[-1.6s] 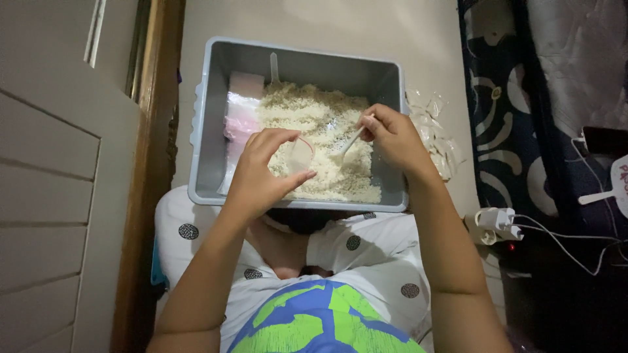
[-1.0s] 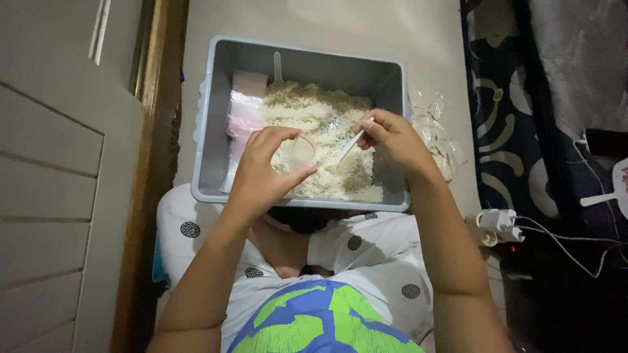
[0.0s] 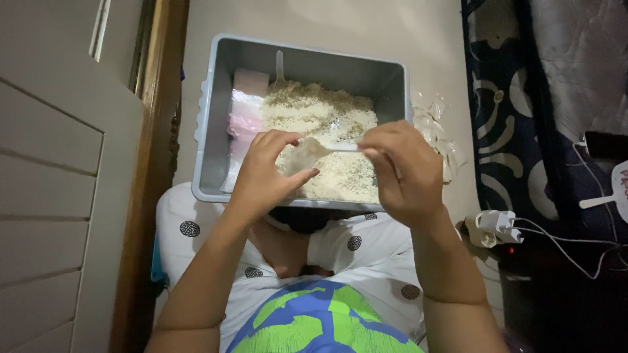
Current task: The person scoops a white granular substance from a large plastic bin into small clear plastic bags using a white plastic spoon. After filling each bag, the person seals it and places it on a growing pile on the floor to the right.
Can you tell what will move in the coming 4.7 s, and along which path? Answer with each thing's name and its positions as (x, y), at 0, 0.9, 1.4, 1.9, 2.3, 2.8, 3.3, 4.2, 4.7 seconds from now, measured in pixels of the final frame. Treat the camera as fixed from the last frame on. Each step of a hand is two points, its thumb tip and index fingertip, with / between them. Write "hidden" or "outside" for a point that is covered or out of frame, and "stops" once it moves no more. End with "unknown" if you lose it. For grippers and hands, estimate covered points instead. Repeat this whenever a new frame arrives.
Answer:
white plastic spoon: (343, 148) (352, 127) (350, 142) (352, 148) (358, 143) (376, 127) (351, 143) (355, 120) (350, 151)
right hand: (368, 147)/(355, 146) (372, 109)/(363, 113) (366, 120)/(357, 126) (364, 123)/(356, 130) (376, 115)/(366, 124) (421, 97)/(407, 104) (388, 139)/(373, 140) (373, 111)/(365, 110) (363, 133)/(356, 135)

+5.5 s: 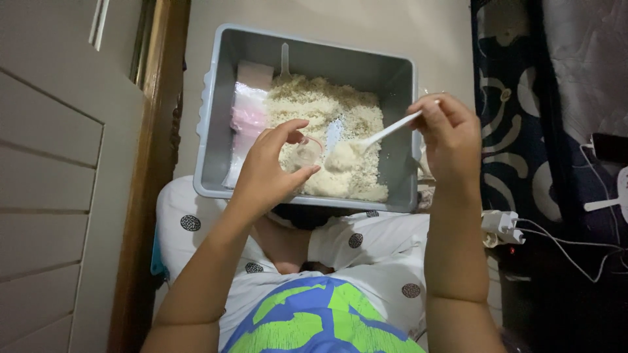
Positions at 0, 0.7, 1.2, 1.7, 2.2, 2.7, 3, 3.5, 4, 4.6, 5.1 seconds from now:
white plastic spoon: (383, 133) (355, 149) (378, 174) (391, 134) stops
small clear zip bag: (307, 154) (307, 156) (307, 155) (314, 155) (317, 154) (326, 162) (321, 162) (330, 155) (324, 153) (323, 154) (330, 170)
left hand: (316, 172)/(307, 122) (315, 170)/(308, 124) (315, 172)/(308, 124) (323, 164)/(309, 118) (326, 165)/(308, 120) (317, 146)/(316, 142) (311, 149)/(313, 150) (318, 148)/(322, 150) (312, 145)/(314, 148) (311, 150)/(312, 156) (328, 163)/(330, 162)
right hand: (426, 102)/(413, 107) (399, 170)/(388, 163) (380, 159)/(380, 155) (320, 178)/(332, 166) (324, 161)/(323, 159) (350, 150)/(348, 153) (339, 155)/(339, 154) (350, 148)/(348, 153) (357, 152)/(370, 145) (331, 160)/(356, 111) (344, 158)/(357, 137)

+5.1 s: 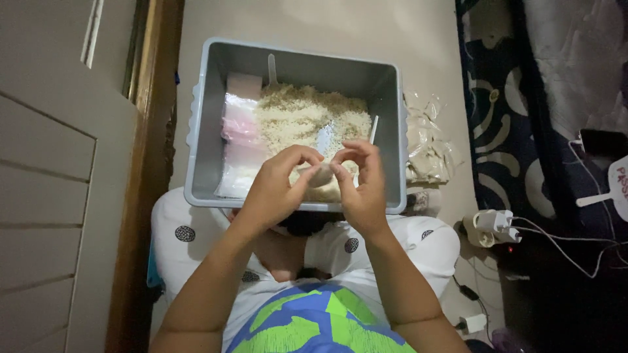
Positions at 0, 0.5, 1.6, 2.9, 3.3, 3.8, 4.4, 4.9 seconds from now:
small clear zip bag: (320, 175) (319, 177) (321, 163) (320, 147) (320, 152) (322, 168) (320, 178) (318, 179)
left hand: (317, 168)/(319, 167) (320, 170)/(321, 171) (298, 149)/(299, 147) (319, 175)/(305, 182) (323, 163)/(311, 166) (321, 166)/(312, 169) (316, 163)/(316, 171) (313, 160)/(314, 172)
right hand: (333, 163)/(345, 142) (329, 167)/(337, 152) (316, 173)/(320, 164) (327, 170)/(327, 175) (325, 179)/(332, 179) (327, 171)/(329, 176) (331, 159)/(327, 168) (326, 163)/(322, 168)

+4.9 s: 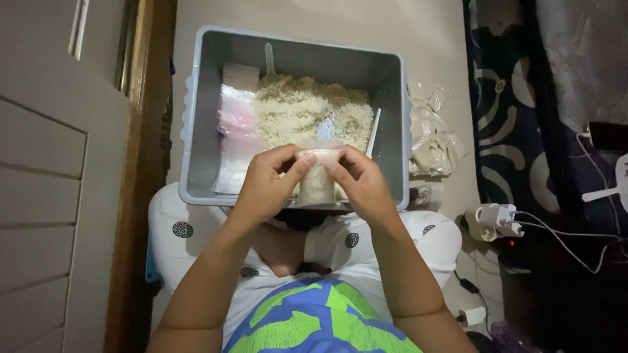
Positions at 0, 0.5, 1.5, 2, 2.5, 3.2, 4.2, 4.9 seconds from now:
small clear zip bag: (317, 176) (311, 164) (312, 140) (320, 152) (323, 163) (324, 180) (304, 161) (370, 152)
left hand: (311, 157)/(313, 169) (309, 157)/(304, 161) (316, 164)/(305, 139) (322, 178)/(311, 134) (322, 172)/(311, 173) (316, 168)/(314, 176) (292, 136)/(291, 150) (348, 119)/(353, 143)
right hand: (325, 159)/(322, 164) (319, 169)/(323, 180) (315, 169)/(320, 182) (323, 168)/(327, 174) (331, 165)/(334, 173) (330, 159)/(322, 163) (311, 186)/(318, 190) (384, 184)/(382, 183)

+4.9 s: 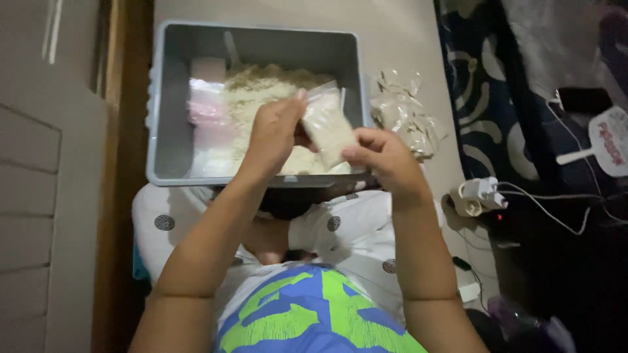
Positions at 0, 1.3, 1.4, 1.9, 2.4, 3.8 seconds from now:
small clear zip bag: (329, 126) (412, 125) (409, 126) (423, 120) hidden hidden
left hand: (304, 96)/(313, 119) (399, 116)/(399, 116) (392, 121)/(392, 120) (414, 130)/(414, 130) (456, 97)/(455, 91) (206, 126)/(214, 120)
right hand: (341, 152)/(341, 154) (424, 136)/(420, 136) (417, 139)/(414, 137) (432, 138)/(429, 135) (469, 107)/(466, 101) (289, 138)/(286, 138)

